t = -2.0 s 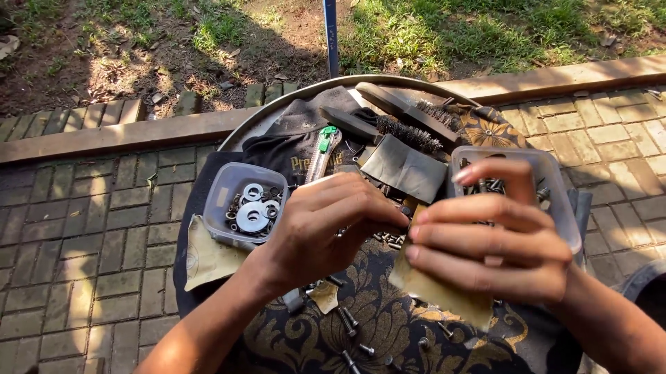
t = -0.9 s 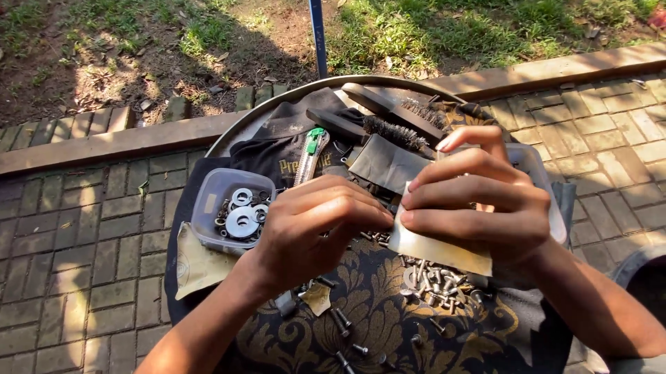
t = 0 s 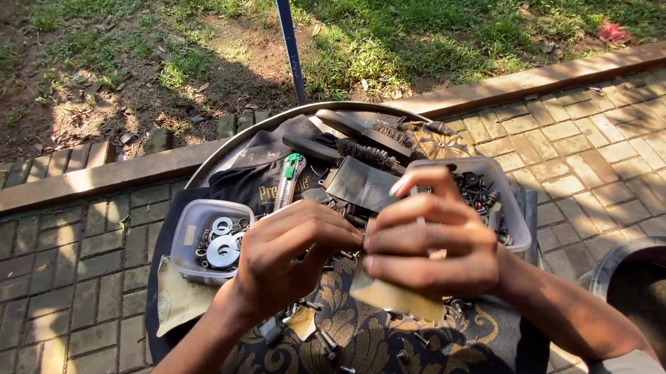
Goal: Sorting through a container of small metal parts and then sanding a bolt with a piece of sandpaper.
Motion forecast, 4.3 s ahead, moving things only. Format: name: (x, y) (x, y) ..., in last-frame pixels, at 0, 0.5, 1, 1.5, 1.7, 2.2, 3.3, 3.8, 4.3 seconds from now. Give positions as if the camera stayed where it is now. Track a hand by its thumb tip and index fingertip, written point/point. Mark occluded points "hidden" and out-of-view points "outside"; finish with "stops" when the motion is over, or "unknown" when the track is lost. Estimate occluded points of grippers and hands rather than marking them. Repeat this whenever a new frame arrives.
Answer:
yellow sandpaper sheet: (400, 278) (399, 278) (416, 231) (407, 247) (400, 256) (392, 257) (390, 272) (409, 242) (399, 223)
small silver bolt: (363, 240) (362, 239) (361, 234) (360, 228) (360, 226) hidden (357, 227) (350, 218) (349, 217)
left hand: (343, 241)/(358, 243) (336, 242)/(357, 244) (342, 246)/(357, 248) (344, 231)/(357, 234) (350, 234)/(352, 229) (354, 236)/(357, 226) (354, 237)/(359, 230) (348, 231)/(348, 224) (347, 228)/(347, 227)
right hand: (378, 274)/(363, 270) (376, 269)/(363, 263) (425, 223)/(384, 219) (400, 235)/(372, 231) (384, 247)/(366, 238) (376, 238)/(368, 229) (374, 255)/(361, 248) (397, 234)/(382, 214) (394, 222)/(376, 208)

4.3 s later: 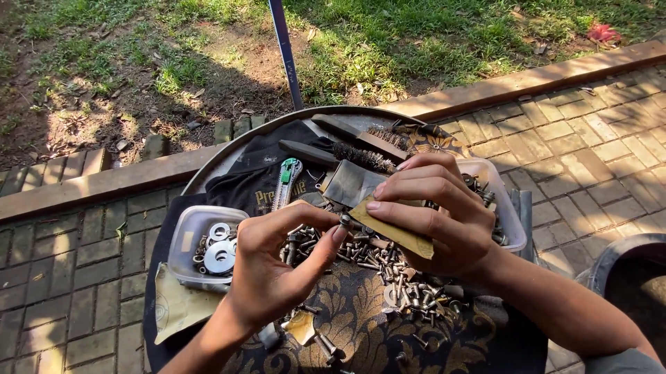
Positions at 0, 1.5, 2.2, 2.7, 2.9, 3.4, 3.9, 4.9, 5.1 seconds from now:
yellow sandpaper sheet: (393, 224) (389, 269) (385, 259) (412, 237) (390, 247) (384, 247) (382, 251) (391, 245) (397, 243)
small silver bolt: (344, 219) (351, 237) (354, 238) (348, 221) (350, 216) (353, 219) (350, 219) (353, 223) (354, 225)
left hand: (343, 231)/(342, 230) (328, 241)/(340, 247) (327, 241)/(337, 252) (345, 230)/(347, 223) (349, 228)/(349, 220) (349, 234)/(348, 221) (348, 236)/(345, 222) (351, 239)/(350, 226) (353, 241)/(350, 228)
right hand: (389, 224)/(370, 210) (371, 273)/(358, 270) (368, 262)/(360, 262) (425, 245)/(394, 225) (393, 254)/(373, 242) (379, 254)/(370, 243) (371, 258)/(358, 245) (367, 253)/(364, 243) (397, 251)/(374, 244)

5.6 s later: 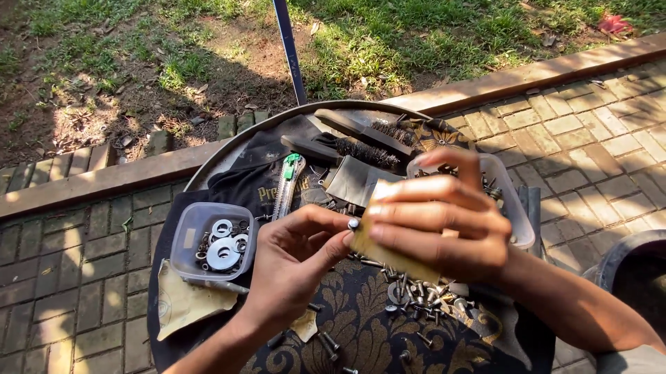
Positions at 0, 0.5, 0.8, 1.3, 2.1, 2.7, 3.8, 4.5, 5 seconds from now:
yellow sandpaper sheet: (398, 237) (401, 232) (408, 237) (405, 243) (401, 238) (391, 268) (392, 241) (385, 248) (388, 247)
small silver bolt: (354, 223) (353, 225) (352, 222) (358, 227) (358, 228) (357, 229) (335, 200) (342, 219) (348, 224)
left hand: (352, 240)/(352, 228) (357, 241)/(353, 231) (354, 236)/(354, 227) (360, 241)/(358, 229) (360, 243)/(357, 231) (357, 243)/(355, 232) (341, 216)/(342, 211) (345, 231)/(347, 228) (349, 237)/(347, 234)
right hand: (377, 251)/(368, 237) (369, 240)/(379, 227) (410, 242)/(386, 235) (408, 249)/(384, 245) (397, 247)/(377, 233) (366, 274)/(365, 271) (385, 251)/(369, 227) (382, 253)/(365, 241) (378, 253)/(364, 240)

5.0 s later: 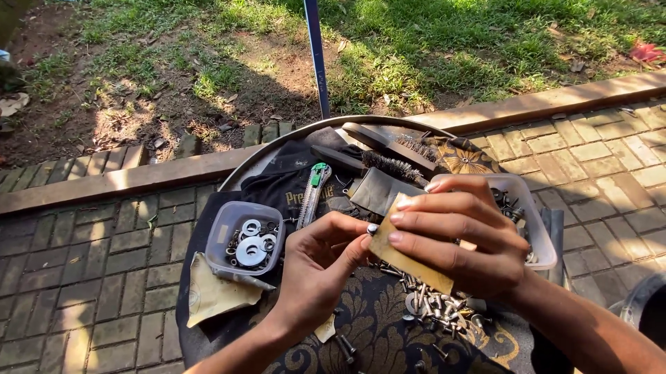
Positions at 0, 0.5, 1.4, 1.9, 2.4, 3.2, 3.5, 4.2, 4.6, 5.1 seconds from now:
yellow sandpaper sheet: (413, 249) (410, 257) (416, 244) (409, 240) (394, 269) (385, 256) (387, 254) (388, 267) (384, 289) (383, 275)
left hand: (373, 240)/(372, 237) (372, 244)/(375, 236) (381, 246)/(383, 240) (375, 245)/(379, 235) (374, 253)/(381, 246) (370, 249)/(377, 242) (370, 250)/(376, 241) (366, 253)/(371, 238) (359, 254)/(374, 238) (357, 259)/(371, 242)
right hand: (404, 254)/(391, 242) (386, 264)/(384, 255) (415, 258)/(396, 235) (387, 247)/(390, 228) (383, 273)/(375, 255) (389, 276)/(373, 246) (393, 270)/(378, 240) (385, 276)/(374, 247) (384, 295)/(371, 273) (383, 284)/(370, 256)

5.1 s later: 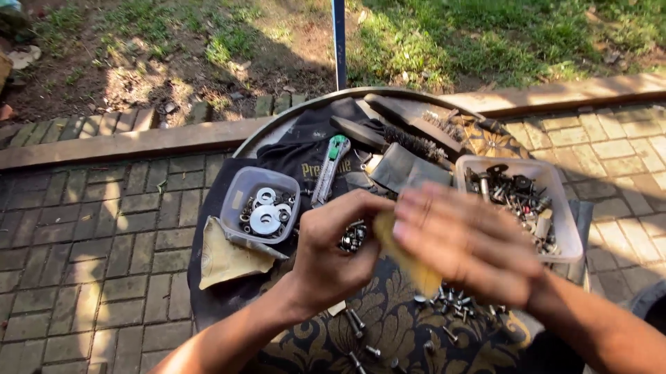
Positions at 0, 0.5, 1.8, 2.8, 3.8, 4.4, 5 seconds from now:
yellow sandpaper sheet: (410, 249) (435, 218) (403, 253) (416, 229) (412, 235) (413, 229) (420, 221)
small silver bolt: hidden (399, 212) (390, 195) hidden hidden hidden hidden
left hand: (379, 232)/(397, 215) (394, 220)/(399, 205) (386, 209)/(396, 203) (385, 218)/(396, 208) stops
right hand: (409, 259)/(397, 228) (422, 214)/(423, 196) (404, 260)/(387, 234) (408, 235)/(403, 205) (396, 239)/(402, 216) (398, 233)/(404, 208) (426, 230)/(405, 200)

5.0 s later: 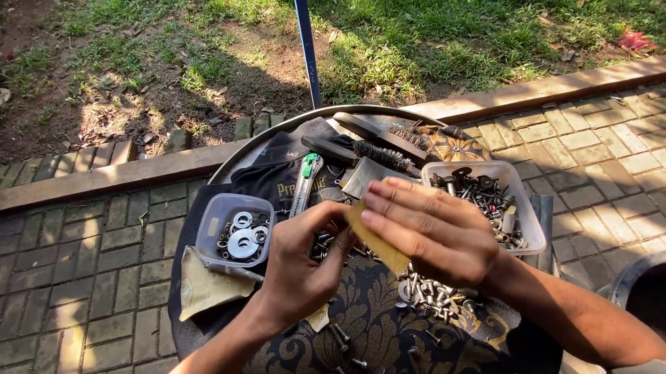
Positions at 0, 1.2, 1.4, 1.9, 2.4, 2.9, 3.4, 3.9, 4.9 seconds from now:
yellow sandpaper sheet: (380, 235) (377, 246) (382, 234) (377, 247) (373, 260) (373, 268) (376, 249) (382, 229) (375, 258)
left hand: (357, 231)/(360, 220) (353, 231)/(362, 221) (357, 229)/(362, 221) (356, 233)/(364, 224) (353, 240)/(371, 228) (350, 240)/(369, 230) (355, 233)/(366, 234) (355, 225)/(363, 232) (353, 227)/(364, 228)
right hand: (386, 242)/(365, 216) (369, 253)/(362, 226) (387, 244)/(368, 216) (367, 248)/(363, 224) (371, 266)/(357, 243) (391, 273)/(360, 251) (365, 250)/(362, 228) (393, 243)/(366, 213) (369, 262)/(358, 237)

